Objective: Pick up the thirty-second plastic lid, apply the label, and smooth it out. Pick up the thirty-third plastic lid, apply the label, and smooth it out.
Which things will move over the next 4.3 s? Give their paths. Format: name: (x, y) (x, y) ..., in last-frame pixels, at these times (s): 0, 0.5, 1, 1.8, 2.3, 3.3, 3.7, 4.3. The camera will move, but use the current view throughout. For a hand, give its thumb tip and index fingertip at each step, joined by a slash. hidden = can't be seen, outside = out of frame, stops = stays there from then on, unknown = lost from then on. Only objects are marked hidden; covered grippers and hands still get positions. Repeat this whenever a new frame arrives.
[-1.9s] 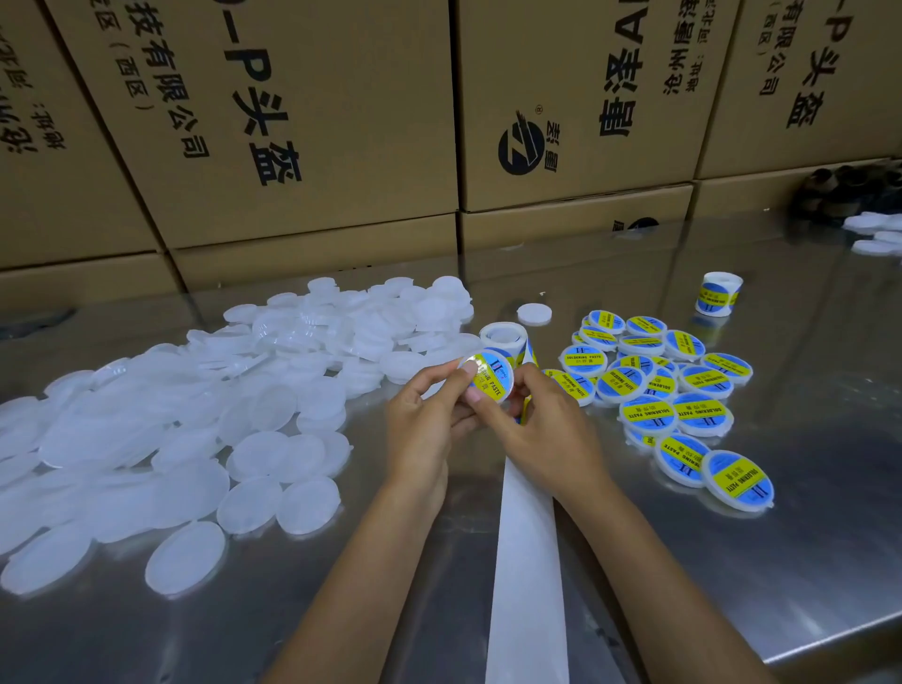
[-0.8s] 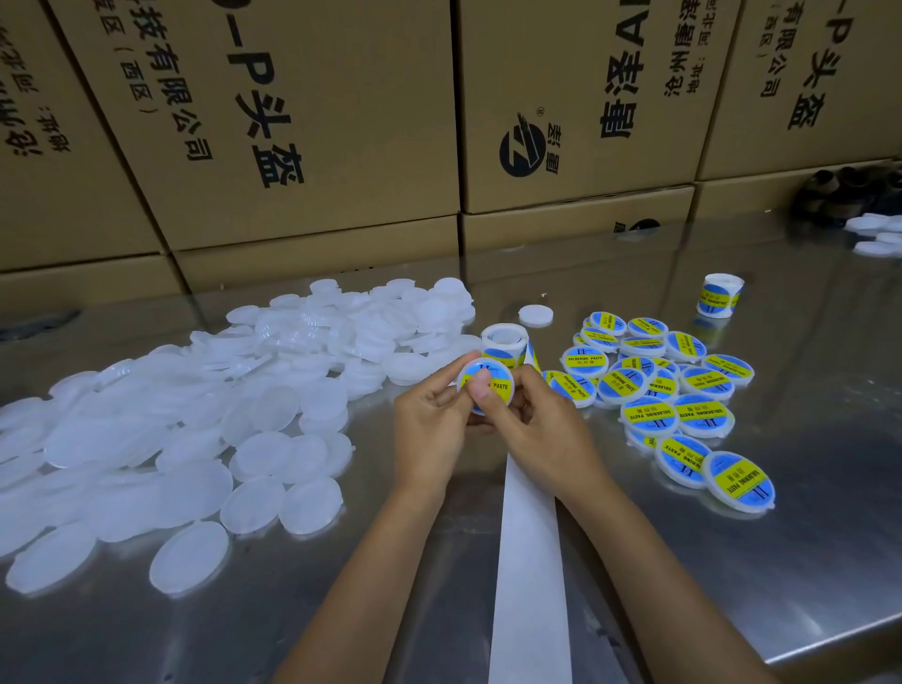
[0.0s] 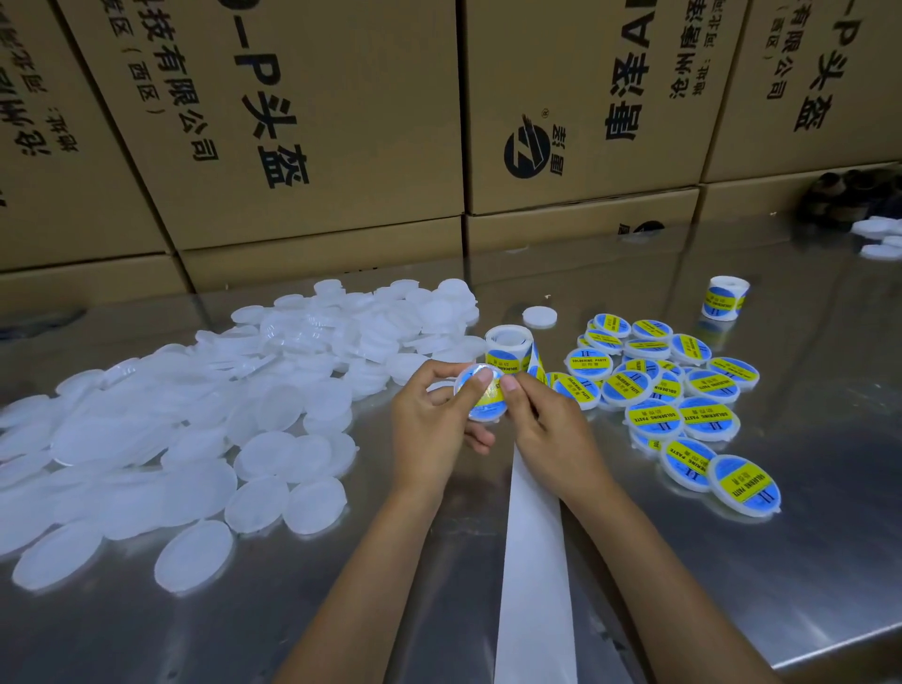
round white plastic lid: (482, 392) (487, 391) (498, 384) (569, 351) (595, 364) (569, 381) stops
round white plastic lid: hidden hidden hidden (479, 411) (470, 404) (453, 387) (479, 383) (471, 387)
round blue and yellow label: hidden hidden hidden (539, 420) (539, 420) (504, 434) stops
left hand: (486, 369)/(474, 373) (467, 365)/(473, 375) (500, 395)/(495, 357) (450, 380)/(453, 355) (477, 413)/(468, 390) (453, 386)/(462, 381) (473, 382)/(479, 382) (465, 383)/(469, 377)
right hand: (505, 380)/(506, 414) (476, 399)/(517, 427) (517, 375)/(530, 422) (566, 357)/(555, 397) (585, 377)/(573, 374) (488, 428)/(504, 398) (505, 435)/(503, 411) (505, 437)/(509, 420)

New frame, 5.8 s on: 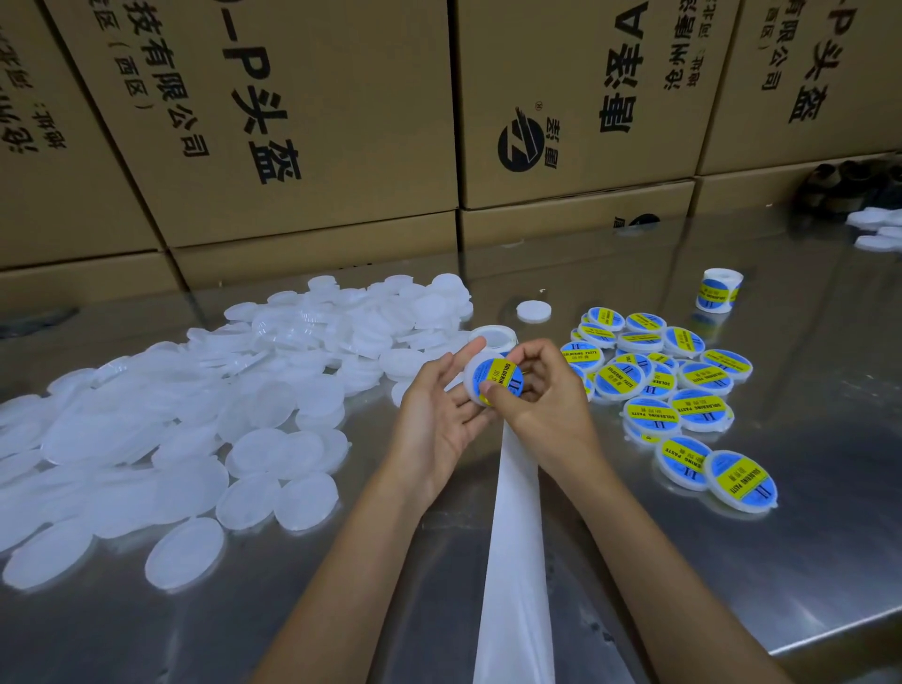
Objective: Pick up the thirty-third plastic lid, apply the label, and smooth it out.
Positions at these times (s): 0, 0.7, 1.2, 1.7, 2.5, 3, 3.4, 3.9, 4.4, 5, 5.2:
round white plastic lid: (489, 377) (492, 379) (490, 373) (496, 387) (475, 373) (494, 383) (472, 390) (484, 387) (474, 394) (483, 396) (487, 385)
left hand: (454, 360)/(485, 345) (477, 364)/(494, 345) (477, 362)/(489, 341) (481, 367)/(501, 351) (469, 382)/(452, 355) (485, 376)/(470, 367) (467, 369)/(471, 361) (469, 364)/(483, 353) (460, 369)/(477, 362) (478, 374)/(484, 368) (460, 358)/(471, 351)
right hand: (485, 386)/(507, 364) (481, 383)/(505, 362) (464, 386)/(506, 356) (491, 368)/(528, 397) (470, 383)/(506, 396) (518, 363)/(534, 398) (467, 384)/(488, 407) (483, 375)/(511, 404) (484, 376)/(509, 416) (492, 369)/(524, 418) (500, 367)/(522, 419)

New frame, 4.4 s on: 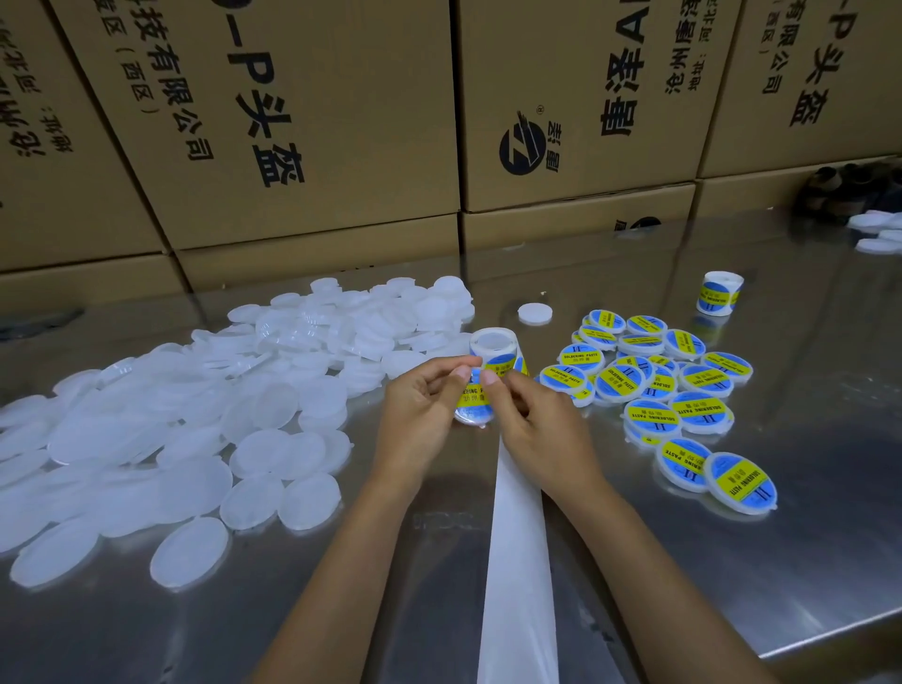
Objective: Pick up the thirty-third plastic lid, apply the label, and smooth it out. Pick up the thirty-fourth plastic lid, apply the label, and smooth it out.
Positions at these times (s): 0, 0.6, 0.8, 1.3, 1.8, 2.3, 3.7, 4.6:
round white plastic lid: (475, 396) (484, 398) (488, 387) hidden hidden hidden (563, 348) (563, 348)
round white plastic lid: (534, 313) (534, 313) (534, 313) (534, 313) (530, 313) (517, 306) (443, 380) (456, 384)
round blue and yellow label: hidden hidden hidden (520, 410) (520, 410) (520, 410) (498, 427) (489, 438)
left hand: (461, 371)/(478, 364) (479, 376)/(485, 370) (461, 360)/(472, 353) (432, 368)/(450, 361) (410, 370)/(423, 353) (417, 365)/(428, 353) (447, 395)/(450, 351) (451, 402)/(465, 353)
right hand: (485, 378)/(510, 418) (493, 371)/(525, 420) (501, 369)/(523, 421) (587, 363)/(572, 368) (536, 312)/(542, 303) (517, 309)/(533, 303) (489, 443)/(487, 394) (482, 441)/(486, 402)

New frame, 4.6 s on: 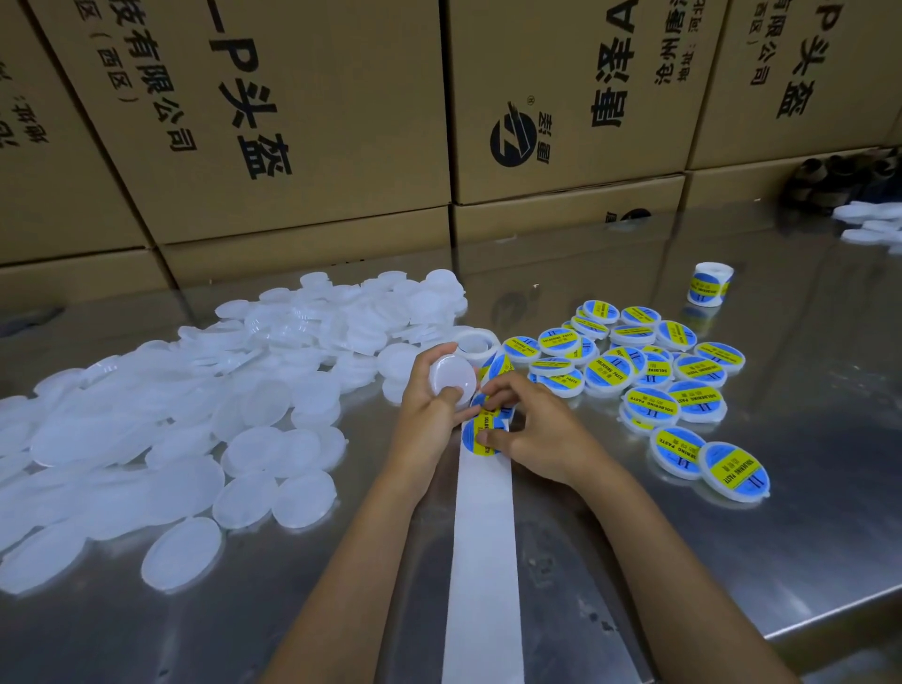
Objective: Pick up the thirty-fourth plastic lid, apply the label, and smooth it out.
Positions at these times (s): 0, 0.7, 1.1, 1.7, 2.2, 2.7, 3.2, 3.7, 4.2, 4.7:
round white plastic lid: (452, 378) (446, 377) (441, 373) (477, 377) (480, 378) (475, 370) (484, 370) (478, 372) (478, 377) (471, 380)
round blue and yellow label: (485, 432) (496, 401) (492, 373) (483, 378) (483, 379) hidden hidden hidden hidden hidden
left hand: (446, 396)/(460, 346) (441, 394)/(456, 346) (438, 369)/(448, 344) (436, 346)/(481, 347) (451, 348)/(489, 349) (459, 348)/(486, 337) (484, 375)/(491, 338) (481, 368)/(470, 338) (462, 354)/(465, 355) (467, 364)/(463, 352)
right hand: (478, 434)/(482, 396) (491, 395)/(505, 392) (486, 377)/(503, 366) (470, 383)/(492, 366) (468, 383)/(493, 369) (457, 382)/(508, 365) (499, 355)/(514, 383) (503, 348)/(506, 387) (501, 360)/(515, 402) (477, 366)/(505, 406)

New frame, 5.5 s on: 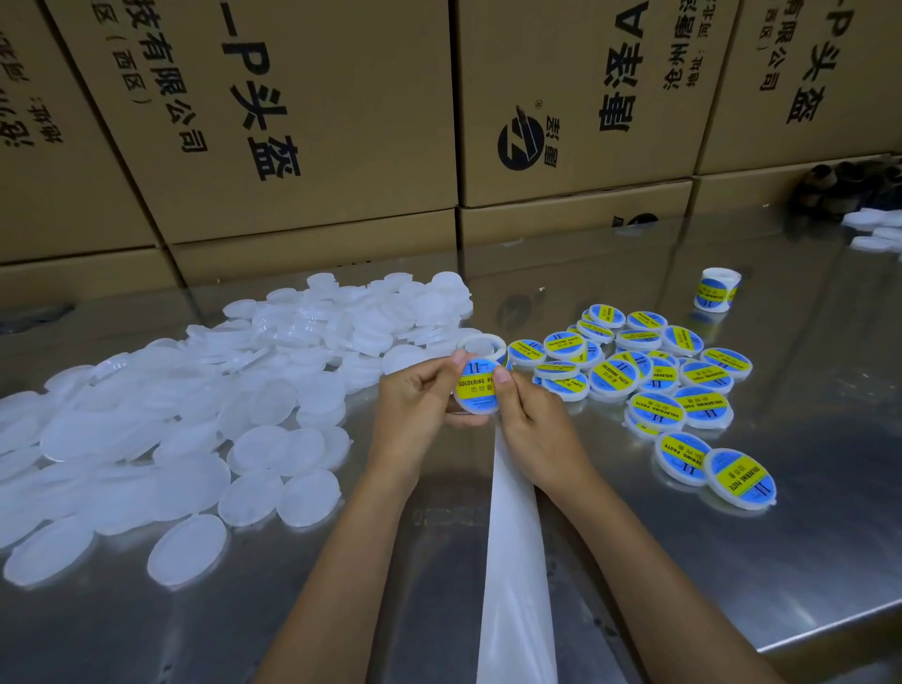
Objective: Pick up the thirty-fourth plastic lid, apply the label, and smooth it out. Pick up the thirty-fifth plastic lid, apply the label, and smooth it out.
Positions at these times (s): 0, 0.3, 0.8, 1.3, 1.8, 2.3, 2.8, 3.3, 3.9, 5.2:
round white plastic lid: (479, 386) (491, 386) (488, 381) (486, 375) (584, 341) (592, 346) stops
round white plastic lid: hidden hidden hidden hidden (459, 400) (447, 399) (427, 388) (449, 363) (446, 367) (461, 385)
label roll with trailing backing strip: (485, 347) (485, 347) (485, 347) (485, 347) (485, 347) (485, 347) (479, 362) (461, 351) (466, 363) (443, 359)
round blue and yellow label: hidden hidden hidden hidden (511, 412) (511, 412) (511, 411) (474, 424) (495, 433) (489, 448)
left hand: (464, 353)/(483, 358) (487, 388)/(496, 353) (473, 370)/(487, 355) (476, 379)/(476, 342) (431, 392)/(448, 360) (451, 389)/(428, 380) (438, 393)/(418, 376) (442, 367)/(444, 357) (441, 371)/(442, 366) (456, 384)/(461, 376)
right hand: (498, 370)/(484, 401) (484, 371)/(500, 416) (507, 357)/(515, 417) (491, 372)/(503, 416) (579, 359)/(558, 369) (591, 360)/(573, 368) (527, 390)/(507, 356) (475, 413)/(478, 373) (470, 444)/(492, 388) (483, 440)/(486, 425)

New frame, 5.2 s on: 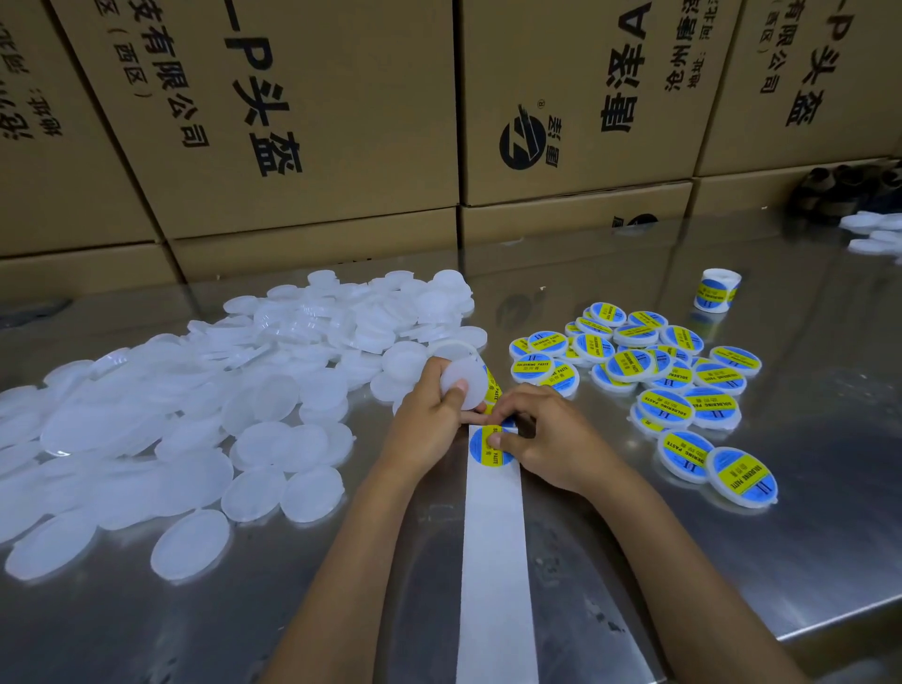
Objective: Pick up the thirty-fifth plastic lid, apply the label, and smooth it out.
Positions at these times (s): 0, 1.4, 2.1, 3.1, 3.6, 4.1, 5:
round white plastic lid: (464, 382) (483, 375) (496, 379) (492, 375) (486, 378) (506, 384) (490, 384)
round blue and yellow label: (492, 446) (508, 383) (503, 381) hidden hidden hidden hidden
left hand: (459, 381)/(464, 374) (466, 364)/(495, 341) (474, 346)/(510, 342) (481, 377)/(500, 343) (482, 357)/(486, 347) (497, 380)/(495, 358) (485, 363)/(480, 363)
right hand: (486, 438)/(489, 422) (497, 385)/(515, 365) (487, 383)/(510, 364) (511, 373)/(517, 365) (490, 365)/(520, 412) (529, 354)/(517, 395) (512, 365)/(518, 415)

